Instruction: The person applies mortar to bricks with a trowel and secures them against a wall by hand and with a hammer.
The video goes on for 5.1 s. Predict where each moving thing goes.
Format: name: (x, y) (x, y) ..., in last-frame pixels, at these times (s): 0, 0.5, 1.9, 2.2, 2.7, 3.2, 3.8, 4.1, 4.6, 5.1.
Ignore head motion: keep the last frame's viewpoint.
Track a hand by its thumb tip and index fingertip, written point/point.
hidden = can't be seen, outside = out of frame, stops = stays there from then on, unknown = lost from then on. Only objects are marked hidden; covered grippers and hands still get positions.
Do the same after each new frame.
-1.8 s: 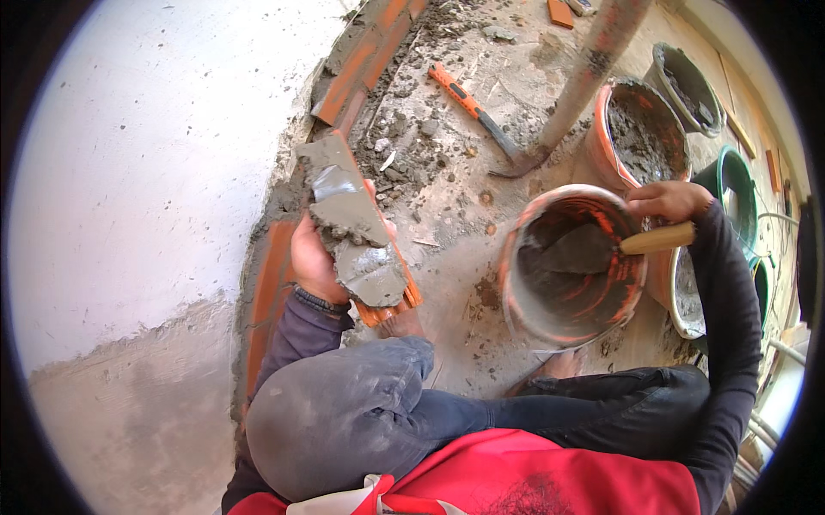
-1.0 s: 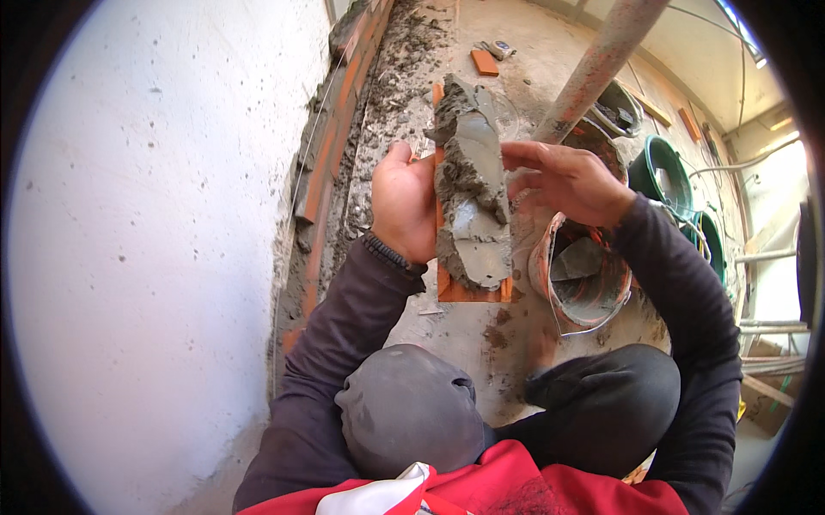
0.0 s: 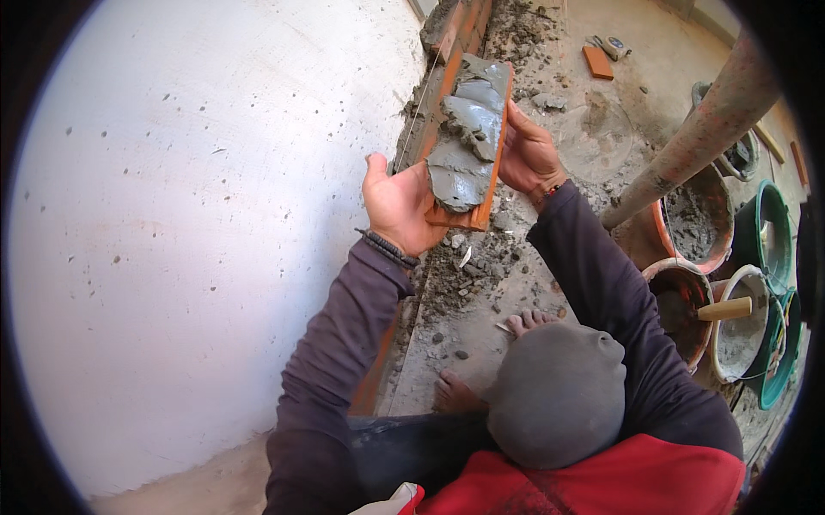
long orange brick tile: (469, 142) (471, 133) (423, 105) (422, 105) (420, 108) (419, 108) (421, 105) (422, 103) (423, 102) (428, 100)
left hand: (376, 148)/(463, 142) (383, 200)/(419, 195) (358, 212)/(374, 198) (364, 213)/(378, 200) (370, 214)/(384, 203) (402, 178)/(413, 172) (429, 121)/(434, 115) (424, 124)/(432, 117) (429, 124)/(438, 113) (436, 126)/(430, 122)
right hand: (511, 100)/(475, 88) (502, 109)/(484, 94) (427, 76)/(440, 77) (424, 77)/(445, 76) (415, 93)/(441, 76) (416, 91)/(438, 85) (421, 100)/(434, 84) (426, 95)/(438, 81) (428, 90)/(437, 86) (485, 133)/(494, 131)

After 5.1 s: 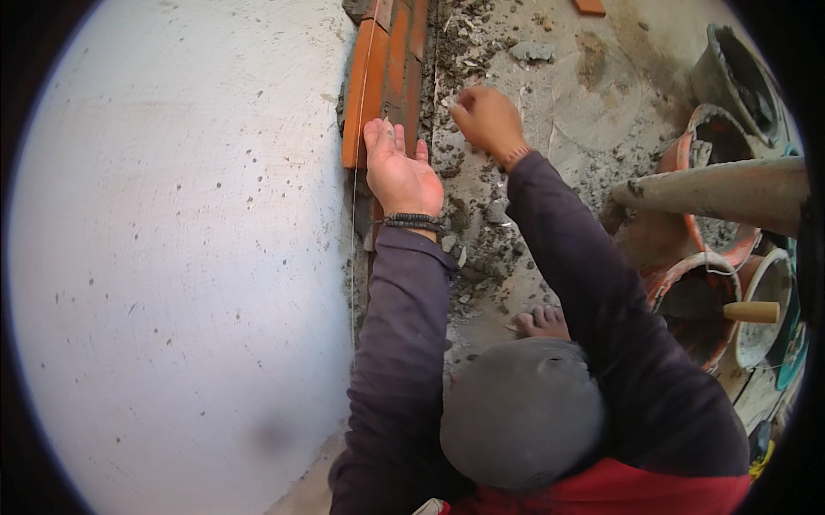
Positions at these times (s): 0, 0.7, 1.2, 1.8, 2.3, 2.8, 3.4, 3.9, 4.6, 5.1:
long orange brick tile: (365, 91) (374, 73) (362, 89) (361, 89) (360, 90) (361, 89) (361, 90) (361, 89) (363, 91) (368, 88)
claw hammer with orange grip: (546, 166) (543, 146) (503, 136) (465, 149) (438, 156) (441, 152) (448, 151) (445, 152) (473, 127) (421, 165)
left hand: (381, 126)/(376, 115) (392, 99)/(366, 84) (360, 128)/(346, 79) (355, 130)/(343, 71) (351, 131)/(345, 69) (353, 130)/(351, 65) (353, 130)/(353, 65) (357, 128)/(354, 64) (431, 135)/(389, 91) (439, 123)/(393, 86)
right hand: (450, 109)/(461, 102) (532, 151)/(536, 133) (522, 130)/(483, 133) (450, 237)/(453, 156) (433, 251)/(434, 169) (439, 251)/(437, 161) (449, 251)/(443, 163) (450, 252)/(445, 161) (502, 208)/(484, 132) (512, 231)/(476, 148)

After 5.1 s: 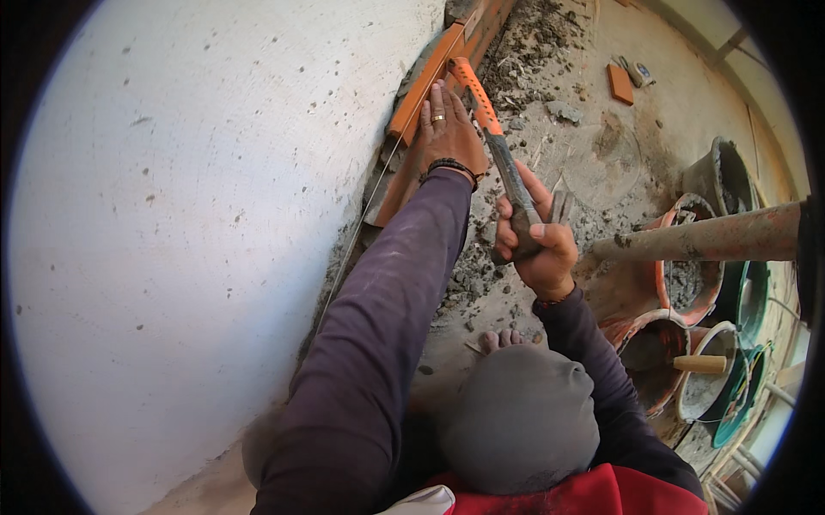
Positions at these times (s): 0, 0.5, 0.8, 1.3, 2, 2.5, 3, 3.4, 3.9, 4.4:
claw hammer with orange grip: (496, 147) (502, 147) (493, 157) (492, 156) (496, 133) (492, 164) (521, 164) (509, 168) (504, 156) (507, 147)
left hand: (471, 137)/(448, 90) (471, 131)/(450, 87) (473, 137)/(453, 92) (472, 140)/(447, 94) (477, 136)/(449, 87) (478, 138)/(451, 88) (474, 136)/(461, 104) (405, 132)/(389, 112) (402, 129)/(387, 119) (401, 128)/(388, 119)
right hand: (538, 234)/(515, 163) (527, 262)/(527, 168) (522, 269)/(518, 174) (527, 269)/(516, 176) (519, 241)/(513, 155) (524, 278)/(513, 183) (539, 279)/(533, 189) (536, 266)/(521, 188) (528, 247)/(514, 177) (526, 236)/(513, 166)

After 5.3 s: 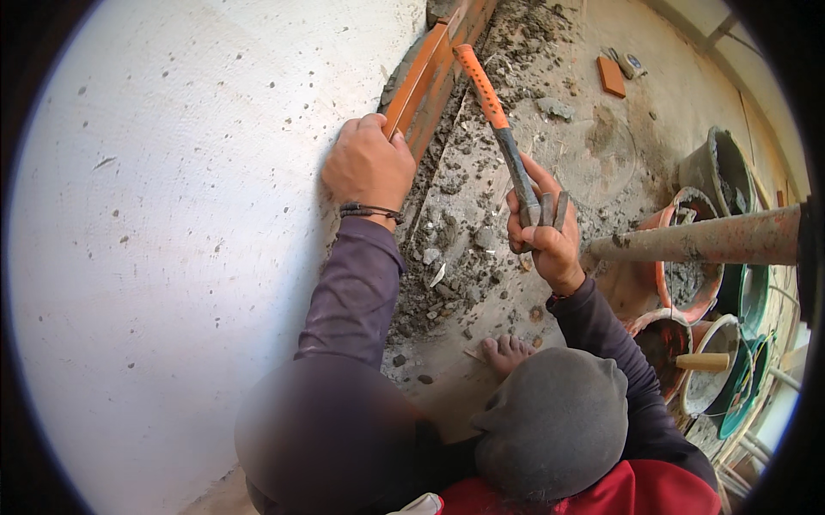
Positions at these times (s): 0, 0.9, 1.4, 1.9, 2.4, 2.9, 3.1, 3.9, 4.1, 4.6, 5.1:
claw hammer with orange grip: (504, 138) (519, 174) (503, 137) (479, 133) (473, 136) (485, 132) (482, 136) (453, 155) (451, 158) (467, 158) (506, 163)
left hand: (395, 136)/(378, 124) (467, 167)/(459, 137) (437, 120)/(428, 73) (431, 119)/(424, 76) (431, 123)/(423, 80) (423, 97)/(424, 67) (414, 86)/(427, 46) (407, 88)/(428, 39) (406, 90)/(430, 40) (410, 89)/(430, 34) (417, 103)/(421, 41)
right hand: (532, 234)/(520, 160) (495, 237)/(528, 190) (477, 204)/(515, 157) (469, 215)/(495, 153) (472, 217)/(491, 155) (479, 213)/(498, 154) (479, 216)/(495, 153) (457, 246)/(468, 175) (456, 249)/(468, 177) (463, 245)/(477, 178) (466, 217)/(512, 176)

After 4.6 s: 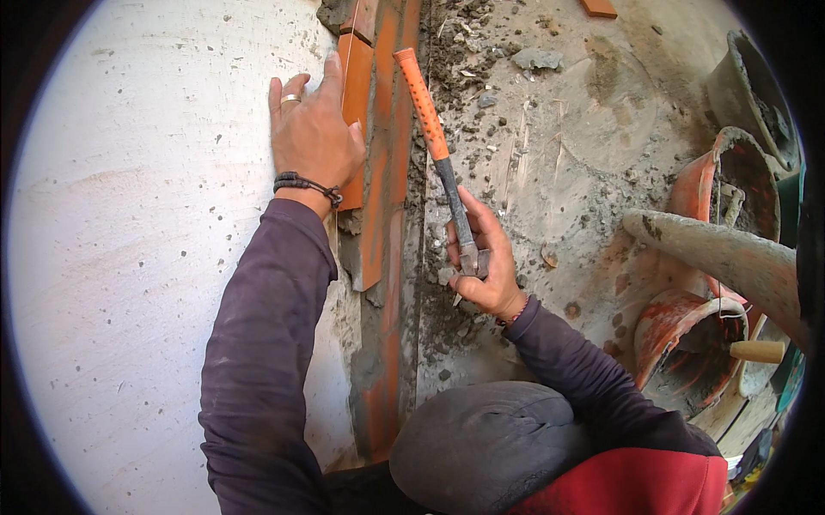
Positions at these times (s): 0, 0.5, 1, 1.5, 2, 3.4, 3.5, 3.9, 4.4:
claw hammer with orange grip: (445, 167) (498, 147) (526, 137) (523, 137) (520, 145) stops
trowel with wooden handle: (732, 349) (732, 349) (732, 349) (732, 349) (732, 349) (440, 137) (436, 112) (408, 127) (401, 217)
left hand: (347, 121)/(332, 55) (347, 150)/(310, 83) (359, 370)/(334, 316) (363, 489)/(372, 467) (337, 498)/(361, 491) (334, 503)/(353, 494) (335, 507)/(352, 495) (329, 502)/(343, 487) (324, 500)/(340, 480)
right hand: (459, 278)/(460, 192) (466, 231)/(505, 167) (498, 220)/(528, 162) (492, 194)/(513, 156) (718, 365)/(721, 328) (426, 178)/(435, 171) (422, 149)/(434, 137) (397, 178)/(408, 156) (393, 274)/(400, 250)

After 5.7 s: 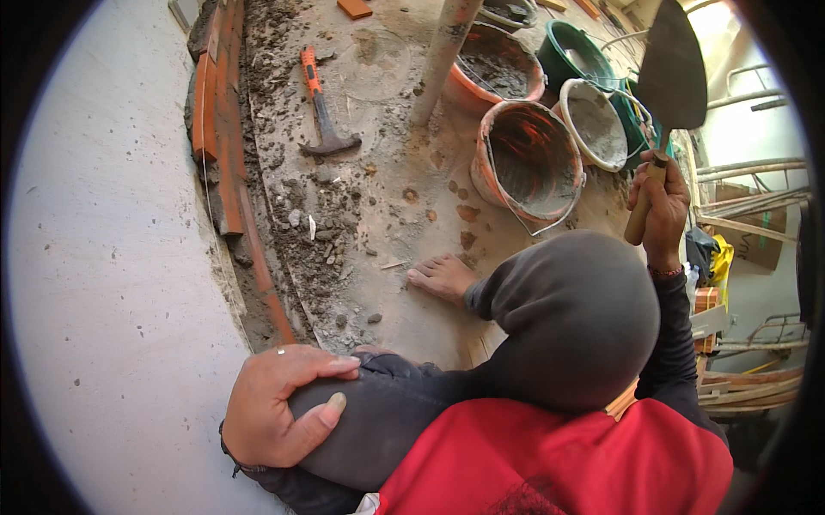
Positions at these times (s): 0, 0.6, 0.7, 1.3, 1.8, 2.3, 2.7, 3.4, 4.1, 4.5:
trowel with wooden handle: (664, 129) (551, 94) (550, 81) (580, 101) (636, 137) (598, 141) (600, 147) (617, 131) (212, 70) (194, 78)
left hand: (339, 409)/(348, 368) (397, 354)/(393, 314) (404, 347)/(395, 309) (427, 282)/(380, 275) (420, 256)/(375, 248) (404, 308)/(379, 309) (383, 330)/(381, 325) (408, 305)/(398, 297) stops
right hand: (646, 176)/(642, 155) (558, 113)/(560, 102) (556, 100)/(554, 87) (588, 120)/(582, 115) (652, 147)/(655, 143) (605, 140)/(615, 146) (614, 150)/(622, 163) (661, 130)/(663, 153) (215, 72)/(224, 80) (193, 94)/(202, 99)

